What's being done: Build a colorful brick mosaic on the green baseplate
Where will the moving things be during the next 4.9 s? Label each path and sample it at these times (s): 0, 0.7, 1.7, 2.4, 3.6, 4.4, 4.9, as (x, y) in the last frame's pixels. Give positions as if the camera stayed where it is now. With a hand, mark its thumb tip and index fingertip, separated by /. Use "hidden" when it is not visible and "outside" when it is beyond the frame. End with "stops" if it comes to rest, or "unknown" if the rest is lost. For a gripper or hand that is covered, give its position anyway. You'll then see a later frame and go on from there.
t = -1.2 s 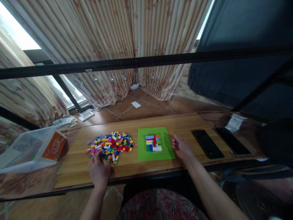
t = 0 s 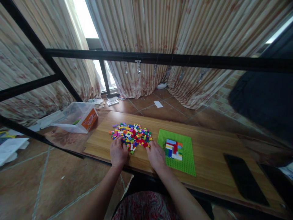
small yellow brick: (149, 144) (168, 151) (182, 146) (181, 146) (180, 147) (178, 150) (178, 150)
right hand: (148, 148)/(148, 147) (169, 153)/(166, 149) (182, 146)/(181, 147) (182, 146)/(182, 148) (180, 146)/(180, 148) (178, 144)/(179, 147) (183, 143)/(182, 146)

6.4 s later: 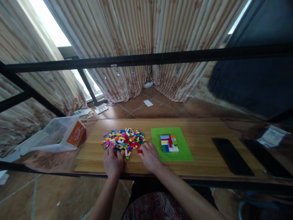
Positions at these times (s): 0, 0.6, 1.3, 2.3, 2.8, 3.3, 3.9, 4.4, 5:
wide red brick: (140, 152) (154, 157) (145, 156) stops
lime green brick: hidden hidden hidden hidden hidden (134, 150) (132, 165) stops
right hand: (139, 153)/(140, 152) (154, 159)/(152, 158) (145, 157)/(144, 157) (137, 149)/(134, 145) (139, 144)/(136, 141) (137, 146)/(135, 147) (135, 144)/(133, 144) (123, 132)/(123, 132) (147, 137)/(144, 136)

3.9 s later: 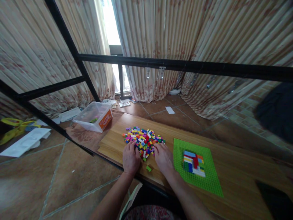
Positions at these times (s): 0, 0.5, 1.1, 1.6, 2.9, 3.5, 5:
blue brick: hidden hidden (173, 144) (191, 155) (187, 154) (188, 154) (190, 155)
right hand: (155, 147)/(153, 146) (145, 131)/(145, 131) (172, 145)/(169, 143) (193, 157)/(189, 154) (192, 151)/(193, 149) (193, 151)/(191, 150) (167, 166)/(162, 161)

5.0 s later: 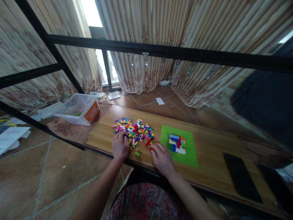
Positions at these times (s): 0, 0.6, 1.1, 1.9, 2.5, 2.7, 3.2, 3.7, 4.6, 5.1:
wide red brick: (151, 150) (156, 153) (177, 145) (178, 142) stops
lime green brick: (137, 153) (137, 153) (137, 153) (137, 153) (137, 153) (137, 153) (137, 153) (137, 153) (138, 153) (160, 150)
right hand: (154, 150)/(150, 146) (156, 155)/(154, 151) (177, 145)/(177, 142) (177, 143)/(182, 138) (179, 140)/(183, 137) (179, 140)/(184, 136) (178, 140)/(183, 135) (169, 147)/(166, 142) (138, 154)/(137, 154) (162, 152)/(159, 148)

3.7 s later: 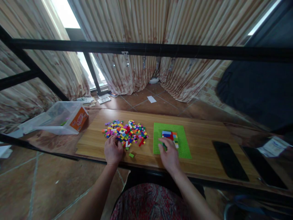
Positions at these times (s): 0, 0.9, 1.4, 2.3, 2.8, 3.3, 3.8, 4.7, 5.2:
lime green brick: (131, 155) (132, 155) (153, 149) (172, 140) (179, 142) (178, 143) (178, 142) (175, 141) (175, 141)
left hand: (119, 141)/(118, 136) (118, 142)/(118, 136) (118, 142)/(118, 136) (119, 141)/(119, 136) (145, 145)/(145, 138) (165, 147)/(168, 139) stops
right hand: (161, 145)/(158, 140) (132, 157)/(131, 156) (155, 150)/(152, 147) (172, 141)/(173, 141) (181, 143)/(180, 139) (182, 148)/(179, 142) (177, 144)/(176, 139) (178, 145)/(176, 144) (175, 143)/(176, 144)

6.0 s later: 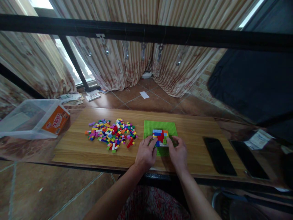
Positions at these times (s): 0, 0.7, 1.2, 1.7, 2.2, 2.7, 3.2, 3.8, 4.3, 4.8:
long thin red brick: (130, 143) (130, 143) (130, 143) (130, 143) (129, 143) (150, 151) (158, 143) stops
left hand: (156, 149)/(158, 139) (155, 149)/(158, 139) (153, 148)/(156, 137) (126, 151)/(127, 148) (128, 146)/(129, 145) (148, 151)/(149, 152) (157, 144)/(157, 144) (156, 143)/(157, 144) (155, 143)/(157, 144) (150, 144)/(152, 138)
right hand: (169, 139)/(172, 137) (164, 139)/(167, 137) (183, 136)/(176, 138) (185, 150)/(183, 147) (185, 150)/(183, 147) (185, 149)/(183, 147) (185, 149)/(183, 147) (186, 149)/(183, 147) (177, 147)/(174, 143) (162, 142)/(160, 143)

